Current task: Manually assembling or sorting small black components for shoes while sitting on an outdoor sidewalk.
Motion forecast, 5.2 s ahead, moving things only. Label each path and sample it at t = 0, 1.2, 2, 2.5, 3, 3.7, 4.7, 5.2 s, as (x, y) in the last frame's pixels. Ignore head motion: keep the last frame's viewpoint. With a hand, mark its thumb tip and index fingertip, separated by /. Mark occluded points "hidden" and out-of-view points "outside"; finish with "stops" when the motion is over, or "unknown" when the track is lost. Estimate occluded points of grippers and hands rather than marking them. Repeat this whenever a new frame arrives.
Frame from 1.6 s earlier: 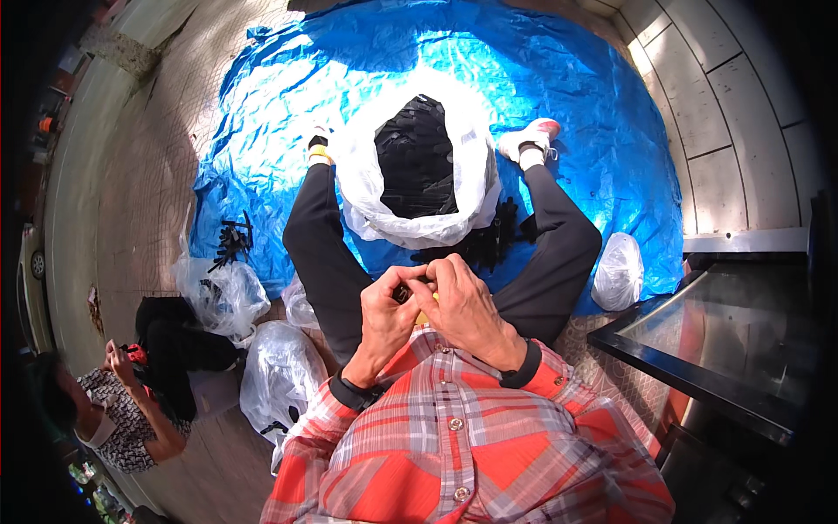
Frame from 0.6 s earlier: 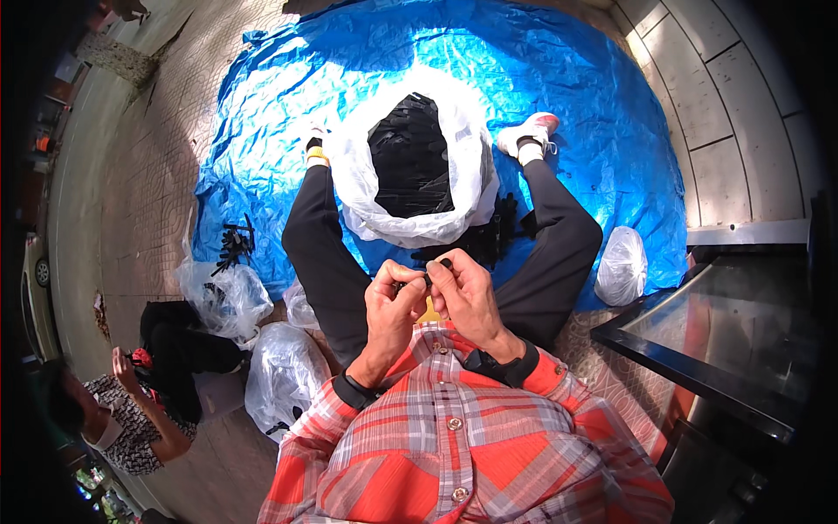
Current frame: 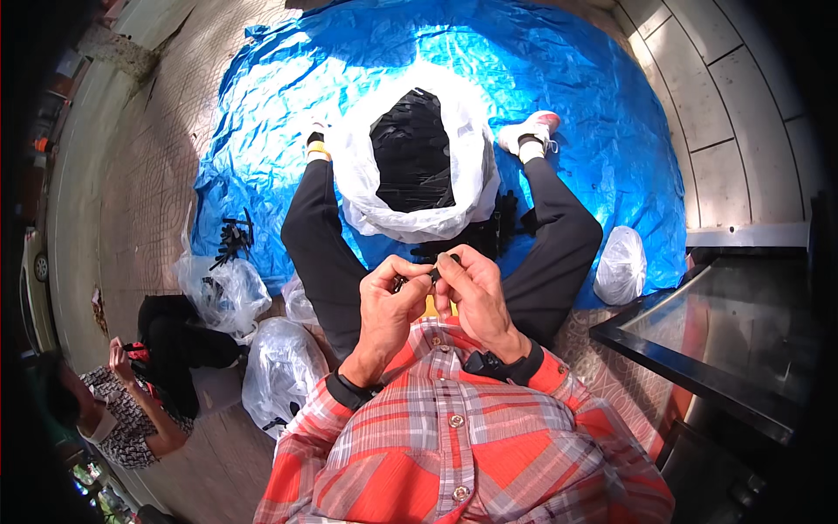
black strap: (436, 272) (421, 284) (421, 283) (421, 284) (422, 292) (434, 276) hidden hidden
handful of metal buckles: (397, 283) (398, 291) hidden hidden hidden hidden (372, 301) (387, 276)
left hand: (424, 277)/(426, 272) (426, 281)/(431, 263) (427, 291)/(428, 272) (432, 292)/(430, 276) (441, 306)/(440, 283) (436, 277)/(437, 278) (363, 274)/(382, 264) (390, 252)/(406, 239)
right hand: (445, 258)/(440, 273) (445, 297)/(448, 281) (439, 285)/(435, 294) (440, 273)/(435, 276) (443, 285)/(448, 273) (442, 288)/(453, 290) (408, 194)/(408, 187) (436, 157)/(431, 148)

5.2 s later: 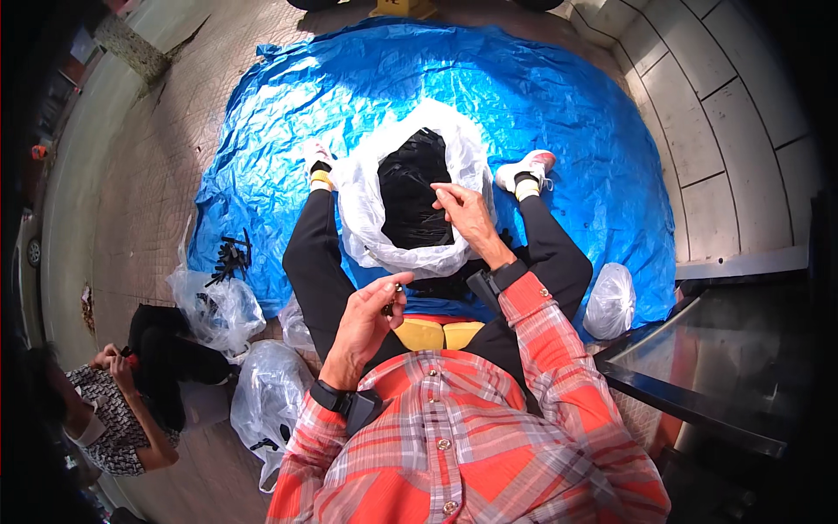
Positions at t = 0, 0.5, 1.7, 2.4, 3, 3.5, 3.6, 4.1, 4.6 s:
black strap: (441, 210) (439, 292) (474, 295) (466, 299) (446, 293) (445, 298) (444, 294) (433, 292) (444, 291)
handful of metal buckles: (389, 309) hidden hidden hidden (408, 316) hidden hidden hidden (411, 317)
small metal buckle: (398, 287) (408, 289) (497, 217) (443, 265) (396, 306) hidden hidden hidden hidden
left hand: (392, 287)/(408, 276) (408, 295)/(409, 284) (491, 208)/(499, 203) (432, 265)/(443, 259) (404, 304)/(416, 290) (407, 294)/(425, 304) (413, 299)/(427, 306) (434, 316)/(426, 306) (410, 299)/(426, 292)
right hand: (439, 196)/(434, 188) (448, 306)/(450, 294) (479, 308)/(481, 297) (474, 311)/(475, 298) (457, 307)/(458, 296) (450, 310)/(450, 297) (451, 310)/(450, 297) (436, 319)/(437, 289) (444, 308)/(450, 281)

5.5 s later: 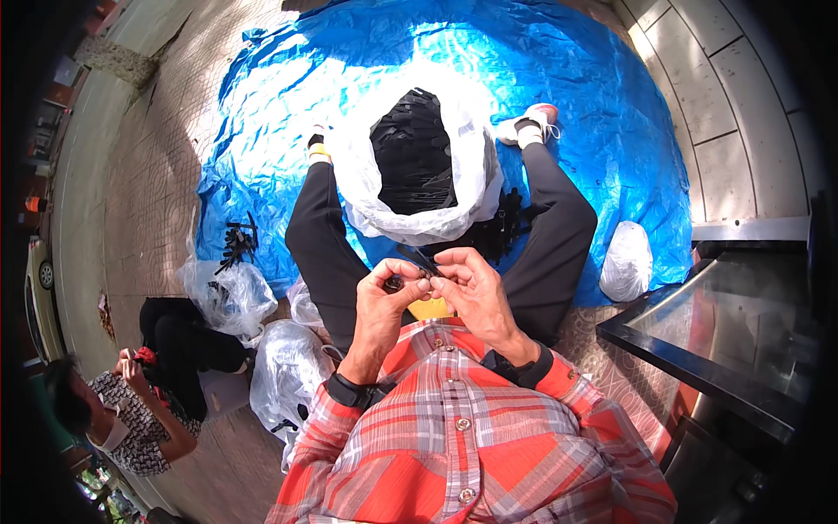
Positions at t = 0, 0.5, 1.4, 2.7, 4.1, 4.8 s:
black strap: (423, 263) (442, 276) (424, 310) (444, 272) (450, 284) (457, 298)
handful of metal buckles: (393, 284) hidden hidden (407, 291) stops
small metal buckle: (427, 276) (410, 273) (439, 310) hidden hidden hidden
left hand: (423, 283)/(422, 268) (415, 281)/(412, 261) (438, 321)/(437, 301) (438, 283)/(435, 275) (442, 283)/(446, 275) (436, 289)/(440, 270)
right hand: (436, 283)/(439, 260) (451, 294)/(446, 271) (449, 308)/(446, 313) (455, 260)/(448, 273) (448, 282)/(455, 285) (453, 287)/(453, 293)

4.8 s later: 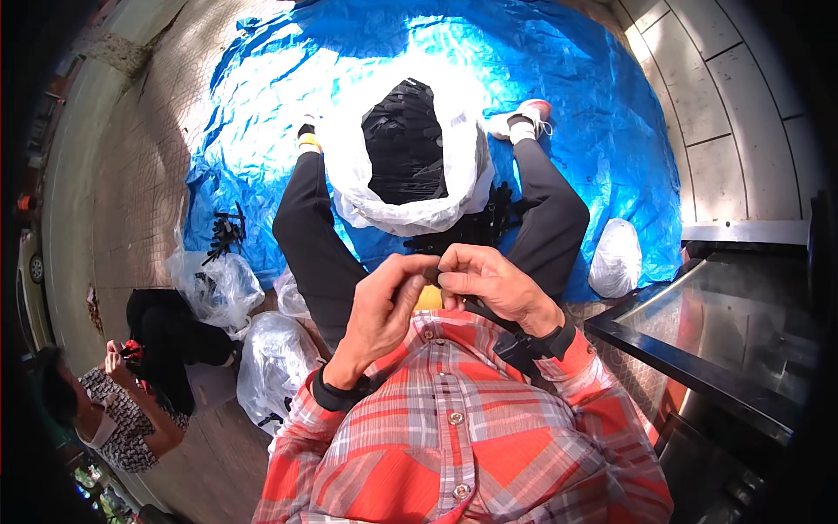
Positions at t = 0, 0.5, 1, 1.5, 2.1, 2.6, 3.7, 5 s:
black strap: (448, 288) (411, 275) (418, 281) (413, 288) (439, 280) (514, 223) hidden hidden
left hand: (426, 279)/(431, 259) (423, 289)/(422, 274) (431, 290)/(430, 272) (436, 305)/(435, 286) (429, 276)/(432, 264) (405, 276)/(414, 267) (350, 205)/(351, 201) (321, 297)/(311, 280)
right hand: (445, 277)/(444, 284) (429, 279)/(422, 278) (440, 275)/(443, 273) (434, 284)/(435, 281) (439, 273)/(448, 283) (513, 224)/(516, 219) (276, 114)/(271, 105) (372, 267)/(366, 259)

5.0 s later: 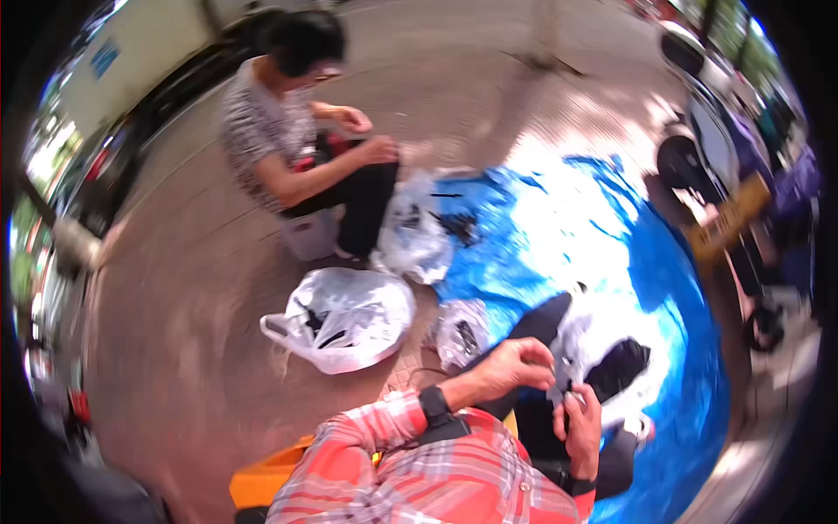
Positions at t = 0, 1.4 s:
left hand: (546, 368)/(549, 354) (573, 395)/(576, 397)
right hand: (568, 389)/(566, 381) (576, 418)/(571, 407)

